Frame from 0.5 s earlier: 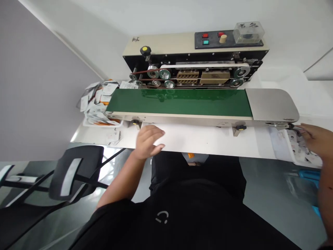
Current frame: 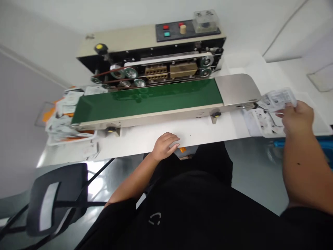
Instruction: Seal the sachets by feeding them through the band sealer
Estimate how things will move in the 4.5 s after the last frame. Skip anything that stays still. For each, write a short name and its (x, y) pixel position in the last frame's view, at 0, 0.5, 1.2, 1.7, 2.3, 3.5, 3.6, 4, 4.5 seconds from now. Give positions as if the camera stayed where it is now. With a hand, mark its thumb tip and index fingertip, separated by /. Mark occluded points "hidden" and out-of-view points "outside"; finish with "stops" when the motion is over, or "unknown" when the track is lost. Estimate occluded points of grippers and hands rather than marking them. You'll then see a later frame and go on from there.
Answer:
white sachet: (278, 99) (232, 131) (183, 145) (182, 138) (219, 85) (178, 80) stops
white sachet: hidden hidden hidden (181, 136) (177, 133) (180, 131) (184, 130) (198, 126) (224, 77)
left hand: (179, 145)/(181, 141) (195, 147)/(195, 135) (182, 144)/(186, 139) (179, 146)/(183, 140) (172, 139)/(176, 134) (175, 138)/(178, 134) (179, 138)/(182, 134) (189, 137)/(194, 132) (188, 136)/(191, 130)
right hand: (287, 107)/(282, 105) (236, 134)/(232, 137) (198, 139)/(198, 138) (189, 140)/(189, 137) (223, 92)/(222, 88) (191, 136)/(191, 135) (188, 138)/(187, 136) (198, 131)/(198, 131) (230, 85)/(230, 86)

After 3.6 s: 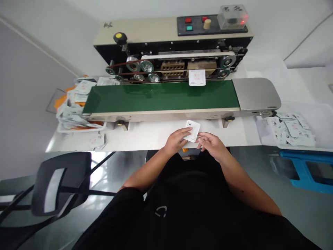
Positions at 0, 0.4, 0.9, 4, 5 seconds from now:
white sachet: (192, 131) (208, 128) (250, 79) (121, 78) hidden
white sachet: hidden hidden hidden (315, 113) (220, 137)
left hand: (187, 138)/(191, 134) (198, 138)/(204, 133) (197, 137)/(200, 131) (197, 133)/(198, 133) (211, 139)/(202, 140)
right hand: (197, 140)/(195, 136) (209, 133)/(208, 133) (250, 88)/(250, 89) (298, 116)/(310, 111) (220, 139)/(223, 131)

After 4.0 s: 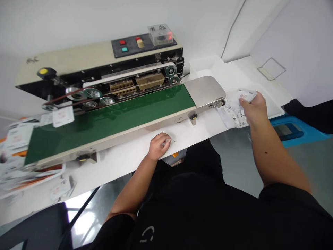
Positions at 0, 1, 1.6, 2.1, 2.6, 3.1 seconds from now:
white sachet: (248, 97) (190, 138) (179, 144) (183, 131) (191, 85) (179, 80)
white sachet: hidden (181, 139) (164, 139) (166, 144) (163, 144) (163, 144)
left hand: (170, 140)/(171, 140) (182, 142)/(177, 145) (163, 141)/(169, 137) (166, 144)/(169, 143) stops
right hand: (239, 101)/(244, 95) (189, 140)/(190, 132) (181, 143)/(183, 139) (187, 135)/(193, 128) (195, 92)/(197, 91) (182, 86)/(182, 82)

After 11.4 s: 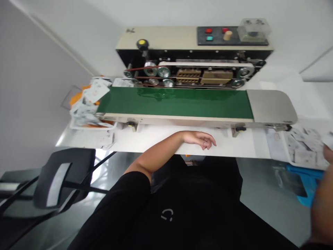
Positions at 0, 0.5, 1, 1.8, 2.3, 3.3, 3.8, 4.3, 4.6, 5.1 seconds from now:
stack of white sachets: hidden (315, 139) (215, 141) (212, 136) stops
white sachet: hidden hidden hidden (266, 136) (264, 135) (253, 83) (106, 87) stops
left hand: (206, 147)/(214, 146) (210, 148)/(215, 147) (212, 149)/(218, 144) (212, 141)/(215, 141) (212, 142)/(215, 141) stops

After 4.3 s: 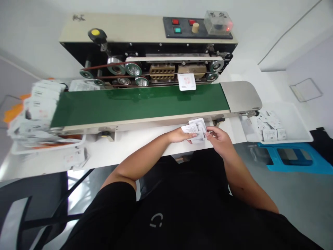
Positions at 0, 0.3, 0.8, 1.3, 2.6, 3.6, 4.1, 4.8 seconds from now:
white sachet: hidden hidden hidden hidden (219, 120) (222, 79) (200, 80) (200, 80)
right hand: (205, 133)/(204, 130) (204, 132)/(202, 132) (203, 131)/(202, 133) (200, 137)/(198, 135) (221, 123)/(226, 109) (220, 82)/(224, 78) (227, 111)/(231, 107) (200, 135)/(199, 134)

